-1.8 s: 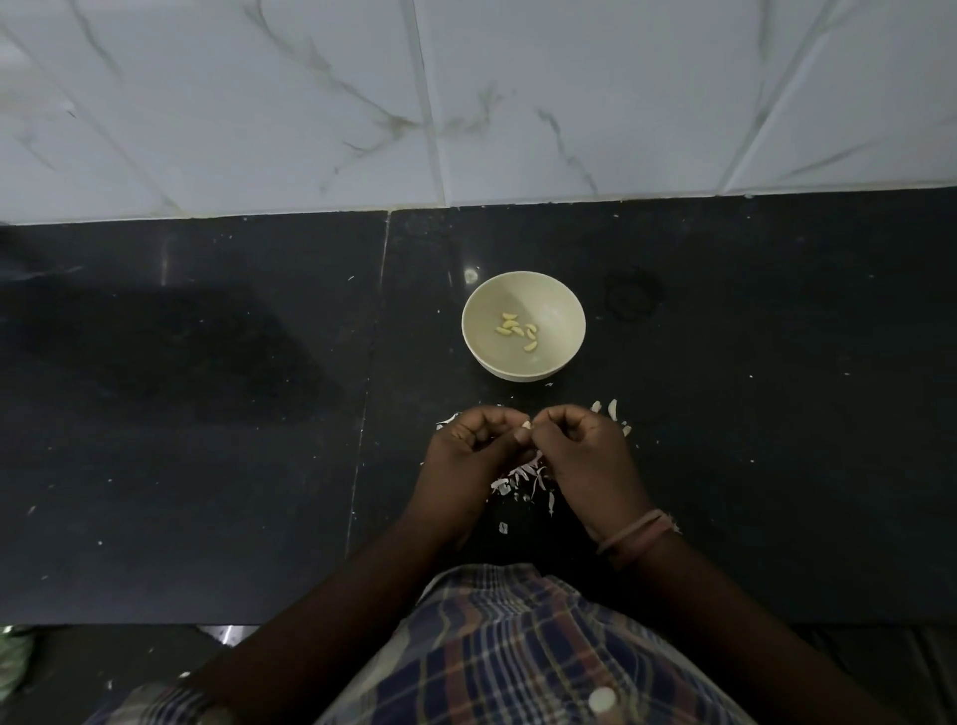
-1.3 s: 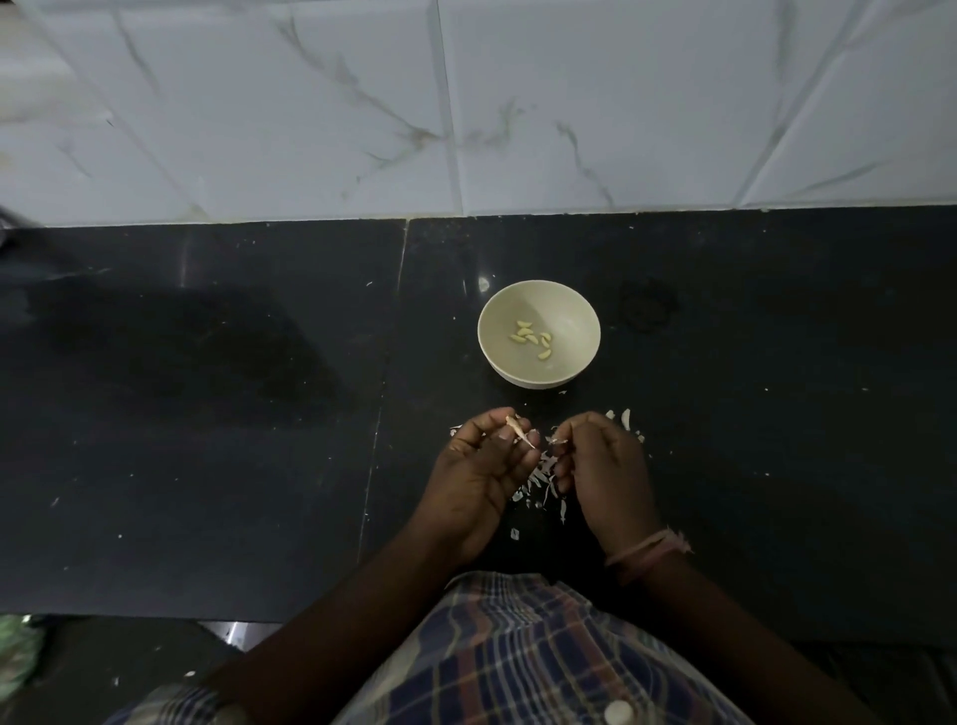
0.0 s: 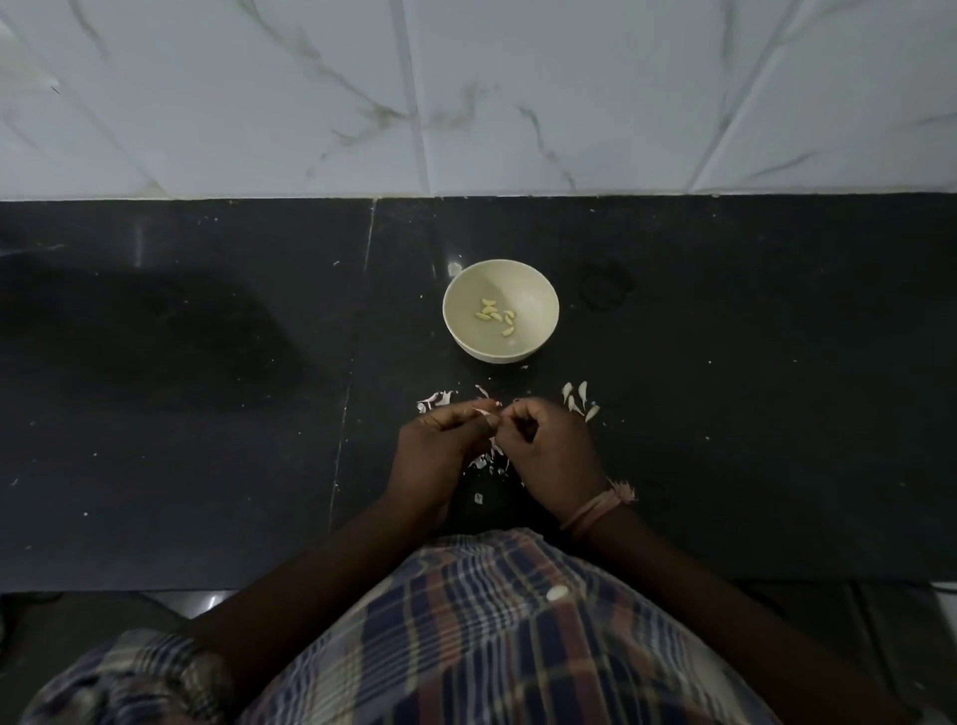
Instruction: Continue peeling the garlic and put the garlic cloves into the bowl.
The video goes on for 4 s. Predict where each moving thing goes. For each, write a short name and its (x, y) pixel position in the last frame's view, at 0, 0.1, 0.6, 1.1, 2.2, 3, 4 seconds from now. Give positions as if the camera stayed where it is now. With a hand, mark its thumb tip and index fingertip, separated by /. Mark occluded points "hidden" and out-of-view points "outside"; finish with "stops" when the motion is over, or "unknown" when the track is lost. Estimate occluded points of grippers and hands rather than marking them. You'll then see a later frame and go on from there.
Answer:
right hand: (495, 423)/(497, 425) (498, 425)/(498, 426) (504, 433)/(506, 439) (501, 435)/(499, 441) (506, 439)/(500, 446) (506, 435)/(501, 439) (525, 408)/(520, 411)

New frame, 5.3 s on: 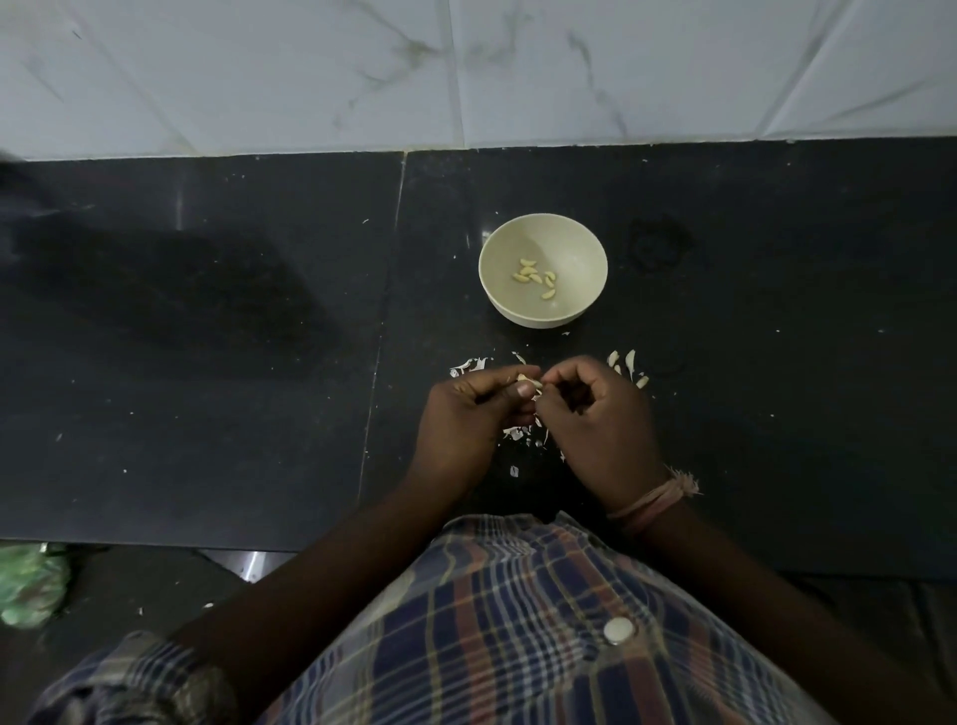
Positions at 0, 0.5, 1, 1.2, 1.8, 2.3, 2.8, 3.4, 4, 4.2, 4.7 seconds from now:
small garlic clove: (528, 381) (524, 375) (527, 372) (530, 376) (536, 387) (524, 374) (525, 368) (526, 374) (529, 373) (528, 369) (532, 361)
left hand: (526, 390)/(538, 374) (524, 386)/(536, 366) (539, 381)/(548, 367) (540, 384)/(548, 366) (542, 396)/(541, 372) (524, 386)/(523, 365) (517, 384)/(520, 361) (519, 386)/(514, 367) (521, 383)/(520, 359) (519, 377)/(520, 355) (518, 371)/(514, 350)
right hand: (541, 390)/(542, 388) (530, 385)/(538, 397) (538, 382)/(541, 392) (542, 380)/(545, 391) (582, 363)/(571, 366) (559, 379)/(555, 370) (549, 364)/(544, 352) (532, 379)/(535, 376) (528, 370)/(531, 377) (541, 363)/(532, 377) (538, 359)/(532, 373)

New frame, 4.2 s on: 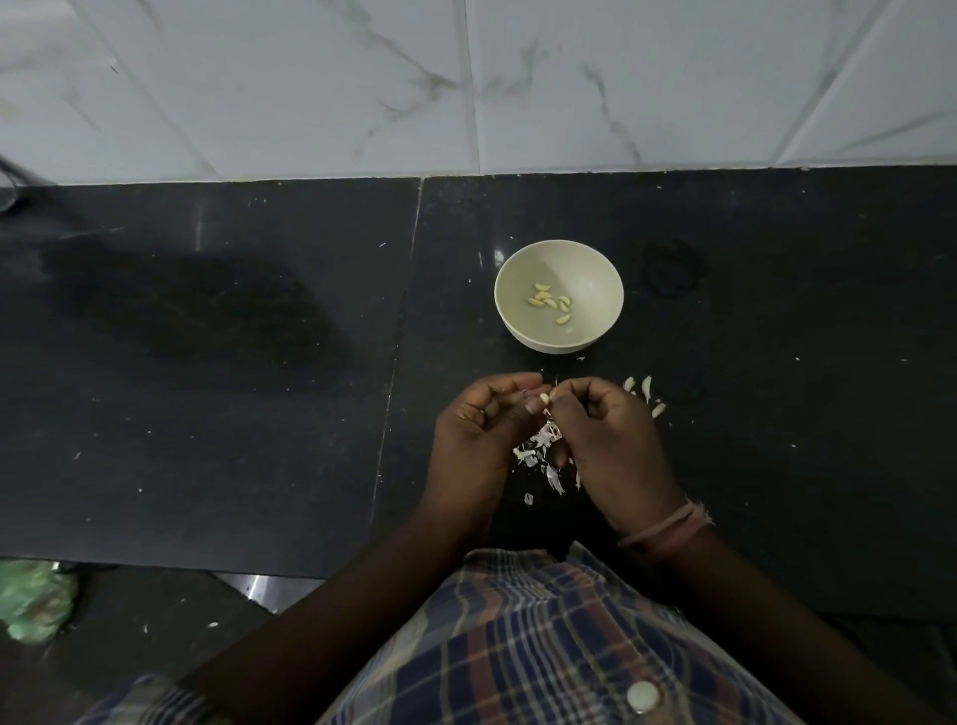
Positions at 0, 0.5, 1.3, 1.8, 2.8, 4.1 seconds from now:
left hand: (536, 406)/(537, 383) (535, 400)/(531, 378) (522, 404)/(514, 366) (526, 396)/(519, 355) (505, 385)/(515, 368) (534, 397)/(536, 409)
right hand: (558, 392)/(549, 405) (555, 388)/(548, 401) (565, 381)/(569, 403) (537, 391)/(548, 365) (554, 380)/(560, 354) (562, 409)/(548, 383)

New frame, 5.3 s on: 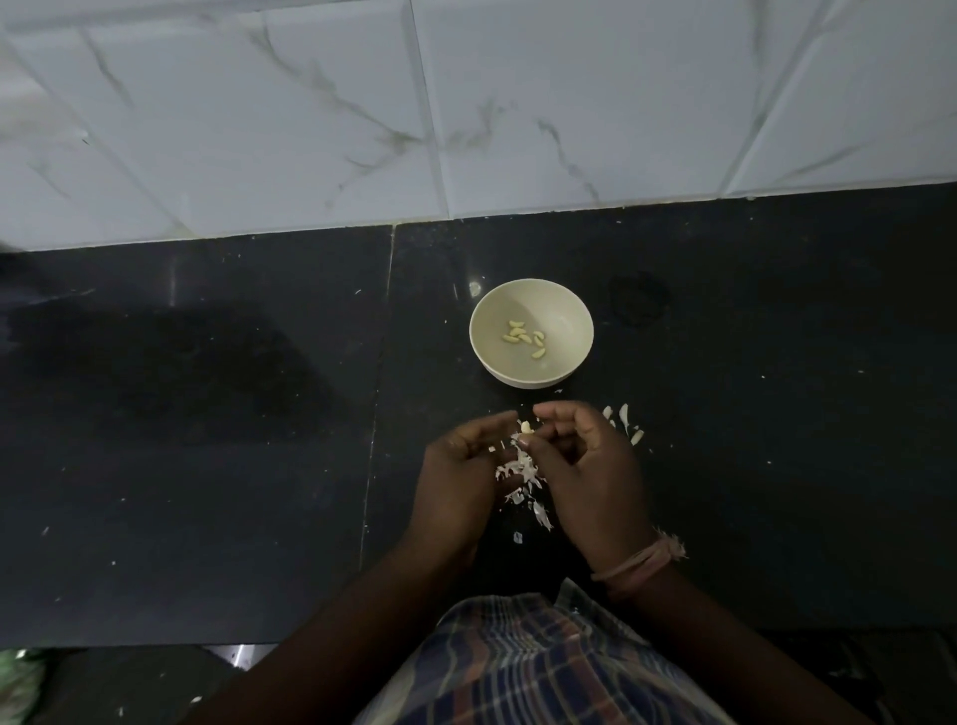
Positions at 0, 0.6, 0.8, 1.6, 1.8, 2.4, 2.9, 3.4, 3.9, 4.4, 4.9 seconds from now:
small garlic clove: (526, 428) (533, 409) (537, 410) (525, 404) (528, 397) (532, 402) (526, 394) (524, 401) (526, 397) (529, 396) (520, 397)
left hand: (516, 453)/(520, 421) (523, 414)/(537, 416) (527, 414)/(536, 410) (519, 418)/(525, 405) (522, 410)/(527, 396) (523, 409)/(527, 387) (516, 402)/(523, 378) (518, 404)/(523, 379) (527, 405)/(531, 377) (525, 407)/(521, 372) (509, 401)/(509, 385)
right hand: (526, 440)/(533, 416) (543, 411)/(538, 411) (542, 411)/(541, 412) (535, 411)/(534, 403) (540, 407)/(535, 396) (537, 406)/(540, 414) (532, 396)/(535, 402) (535, 413)/(535, 417) (534, 416)/(539, 416) (562, 376)/(556, 397) (539, 402)/(532, 388)

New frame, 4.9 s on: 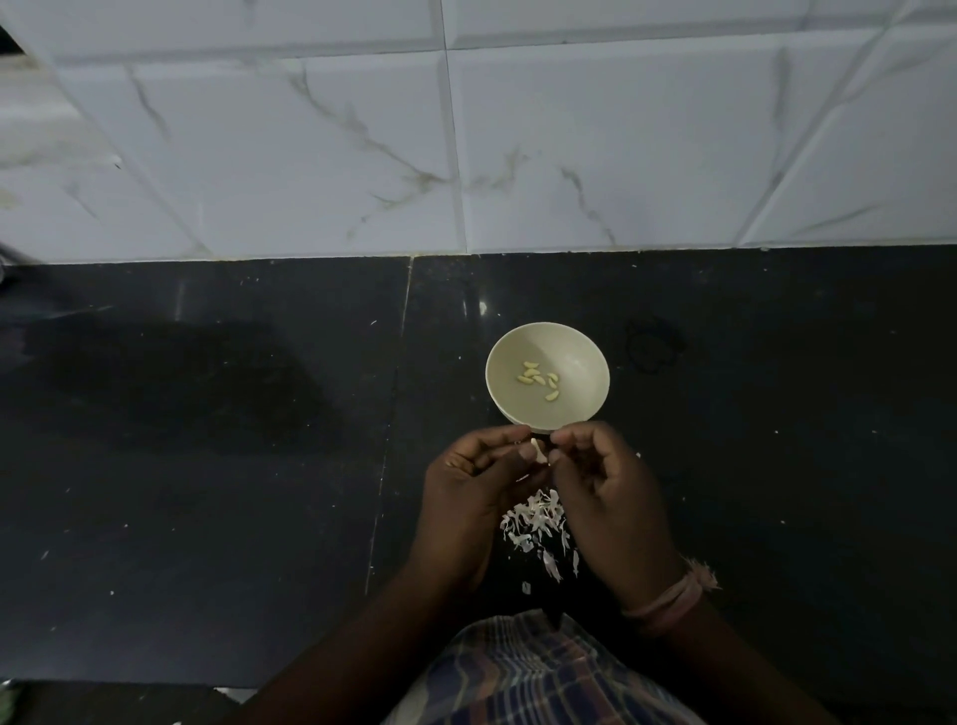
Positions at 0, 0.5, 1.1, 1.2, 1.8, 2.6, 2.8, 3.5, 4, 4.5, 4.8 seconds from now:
small garlic clove: (538, 450) (528, 450) (551, 448) (552, 451) (553, 416) hidden hidden hidden hidden hidden hidden
slender garlic clove: hidden hidden hidden hidden hidden (653, 494) (653, 494) (657, 486) (615, 492) (577, 493) (570, 490)
left hand: (527, 454)/(527, 436) (518, 450)/(518, 435) (540, 452)/(536, 431) (536, 455)/(534, 436) (521, 424)/(508, 412) (526, 472)/(536, 456) (545, 473)/(554, 469) (549, 502)/(574, 486) (602, 494)/(616, 483) (569, 501)/(578, 487) (562, 496)/(572, 481)
right hand: (557, 456)/(551, 442) (531, 459)/(551, 419) (552, 455)/(570, 405) (551, 459)/(565, 413) (559, 423)/(574, 397) (564, 456)/(543, 429) (534, 509)/(531, 460) (649, 490)/(652, 481) (619, 491)/(601, 475) (583, 490)/(576, 482) (570, 486)/(566, 481)

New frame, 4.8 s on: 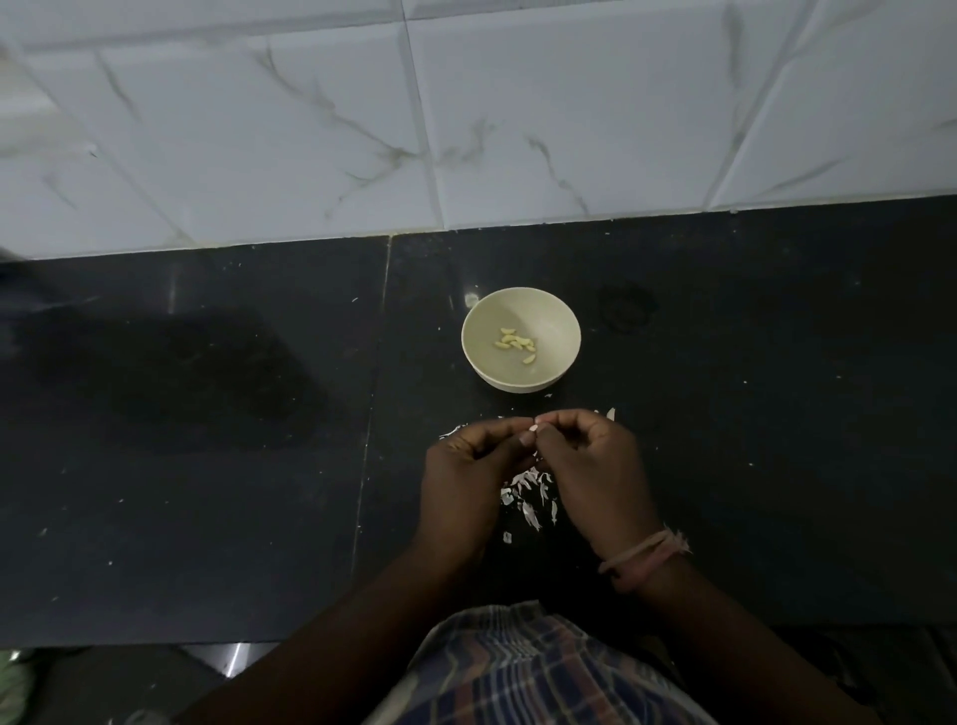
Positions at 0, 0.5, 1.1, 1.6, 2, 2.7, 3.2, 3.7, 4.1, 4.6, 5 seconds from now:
slender garlic clove: (534, 428) (532, 428) (540, 430) (529, 424) (518, 426) (509, 426) (507, 432) (514, 428) (501, 426) stops
left hand: (530, 439)/(540, 424) (530, 439)/(536, 426) (535, 438)/(548, 425) (522, 429)/(525, 418) (508, 429)/(516, 420) (500, 430)/(510, 418) (497, 433)/(512, 424) (513, 448)/(524, 429) (504, 439)/(519, 428) (509, 438)/(523, 428) (513, 438)/(526, 431)
right hand: (539, 430)/(534, 425) (537, 431)/(530, 430) (542, 434)/(535, 440) (537, 426)/(529, 435) (537, 430)/(535, 449) (547, 416)/(545, 443) (528, 426)/(516, 409) (534, 424)/(527, 422) (521, 431)/(516, 427) (516, 436)/(518, 433) (521, 439)/(522, 438)

